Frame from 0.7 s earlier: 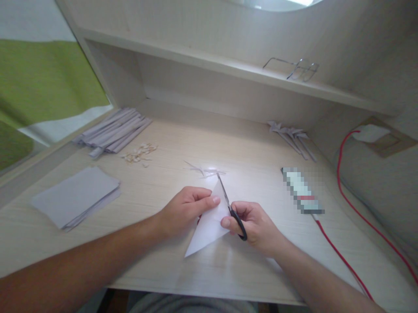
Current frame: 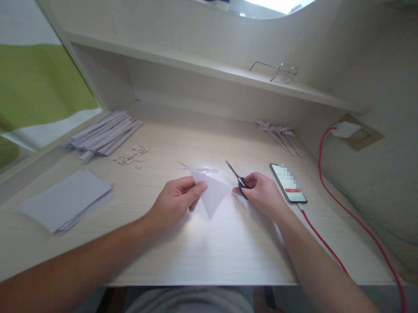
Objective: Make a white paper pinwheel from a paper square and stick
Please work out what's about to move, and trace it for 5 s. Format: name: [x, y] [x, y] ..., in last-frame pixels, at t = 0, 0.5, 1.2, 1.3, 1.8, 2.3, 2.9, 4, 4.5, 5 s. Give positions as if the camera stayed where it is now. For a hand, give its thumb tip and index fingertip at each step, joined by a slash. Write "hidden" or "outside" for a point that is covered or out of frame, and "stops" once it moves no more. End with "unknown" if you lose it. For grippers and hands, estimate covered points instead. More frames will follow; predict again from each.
white paper square: [212, 191] [212, 186] [218, 195] [219, 196] [222, 197] [214, 199] [216, 207] [216, 209] [221, 196] [224, 207]
left hand: [208, 185]/[198, 202] [204, 185]/[202, 199] [207, 189]/[210, 200] [208, 189]/[209, 200] [215, 196]/[216, 204] [212, 203]/[220, 199] [211, 197]/[217, 196] [209, 193]/[213, 180] [212, 198]/[207, 209] [216, 212]/[212, 217]
right hand: [236, 188]/[244, 186] [248, 186]/[252, 189] [232, 190]/[229, 192] [233, 191]/[229, 193] [224, 202]/[228, 207] [223, 200]/[226, 205] [221, 200]/[220, 197] [219, 204]/[221, 207] [227, 195]/[225, 199] [228, 205]/[219, 207]

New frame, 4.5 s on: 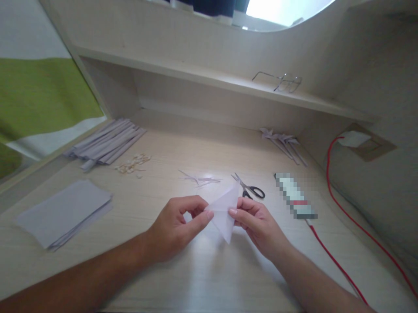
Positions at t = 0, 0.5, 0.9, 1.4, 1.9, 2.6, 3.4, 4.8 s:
white paper square: [223, 211] [226, 225] [225, 222] [227, 226] [225, 227] [224, 222] [223, 221] [218, 204]
left hand: [214, 214]/[208, 225] [218, 230]/[214, 236] [217, 230]/[206, 244] [223, 242]/[209, 243] [220, 239]/[199, 247] [219, 232]/[193, 247] [218, 224]/[205, 242] [210, 203]/[197, 225]
right hand: [229, 211]/[227, 214] [231, 222]/[221, 223] [223, 227]/[214, 224] [229, 222]/[218, 224] [225, 231]/[215, 229] [219, 233]/[216, 229] [225, 215]/[221, 221] [221, 222]/[225, 244]

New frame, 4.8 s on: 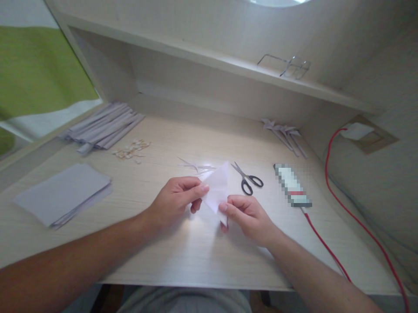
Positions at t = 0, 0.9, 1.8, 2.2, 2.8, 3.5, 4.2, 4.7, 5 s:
white paper square: [217, 190] [222, 207] [218, 176] [220, 179] [221, 180] [221, 182] [221, 189] [221, 201] [218, 196]
left hand: [209, 188]/[197, 208] [215, 201]/[201, 220] [212, 189]/[208, 183] [208, 190]/[205, 177] [207, 190]/[205, 176] [205, 189]/[207, 180] [201, 189]/[207, 191] [203, 204]/[222, 199] [212, 220]/[229, 193]
right hand: [219, 206]/[223, 226] [231, 196]/[232, 209] [242, 181]/[240, 189] [239, 184]/[240, 175] [231, 198]/[233, 175] [231, 199]/[235, 178] [228, 212]/[220, 201] [226, 201]/[222, 199] [226, 200]/[227, 198]

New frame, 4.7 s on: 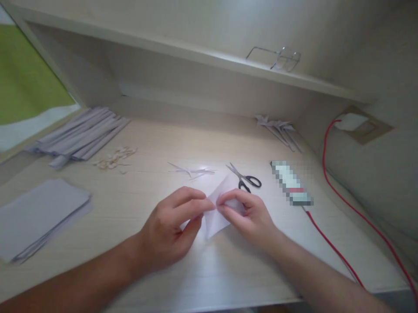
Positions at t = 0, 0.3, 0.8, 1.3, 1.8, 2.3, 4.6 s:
white paper square: [217, 209] [214, 203] [211, 200] [208, 210] [208, 176] [250, 92] hidden
left hand: [197, 214]/[218, 207] [208, 231]/[225, 200] [203, 198]/[206, 195] [200, 207]/[207, 203] [208, 172]/[206, 178] [260, 75]/[239, 105] unknown
right hand: [223, 207]/[218, 206] [223, 205]/[224, 204] [221, 208]/[217, 199] [224, 209]/[216, 199] [248, 171]/[248, 171] [253, 186]/[251, 177] [262, 198]/[270, 170]

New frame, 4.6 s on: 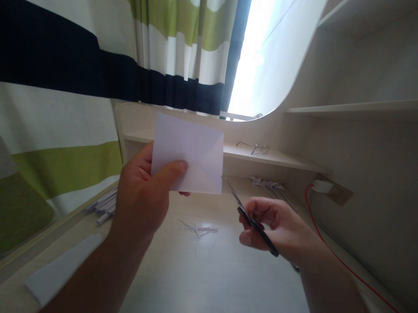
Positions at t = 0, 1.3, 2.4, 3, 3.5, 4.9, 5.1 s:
white paper square: hidden [197, 162] [198, 163] [200, 160] [199, 161] [204, 166] [206, 168]
black-handled scissors: [247, 217] [237, 235] [236, 235] [232, 234] [230, 230] [230, 226] [230, 226]
right hand: [236, 243]/[244, 229] [234, 258]/[238, 243] [233, 260]/[238, 243] [231, 251]/[239, 242] [228, 247]/[240, 242] [224, 238]/[236, 237] [224, 237]/[235, 236]

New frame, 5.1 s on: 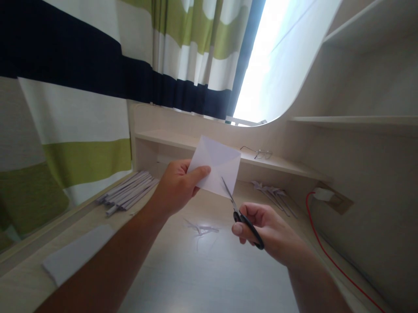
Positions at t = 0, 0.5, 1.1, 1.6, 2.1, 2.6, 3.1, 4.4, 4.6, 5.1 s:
white paper square: [215, 167] [215, 168] [219, 169] [219, 169] [218, 169] [218, 169] [197, 153] [239, 187] [236, 183] [207, 155]
black-handled scissors: [239, 215] [238, 213] [239, 212] [239, 212] [239, 211] [239, 212] [258, 219] [275, 189] [269, 190] [237, 217]
left hand: [211, 167]/[201, 184] [212, 168]/[202, 184] [214, 170]/[205, 186] [214, 170]/[206, 186] [214, 171]/[206, 186] [214, 170]/[206, 186] [195, 159]/[187, 172] [232, 188]/[225, 203] [227, 180]/[217, 198] [198, 158]/[189, 178]
right hand: [229, 230]/[239, 231] [229, 229]/[241, 233] [228, 229]/[240, 232] [228, 228]/[243, 232] [228, 228]/[244, 231] [229, 226]/[244, 231] [244, 225]/[254, 223] [250, 198]/[249, 195] [246, 199]/[247, 202] [226, 232]/[230, 234]

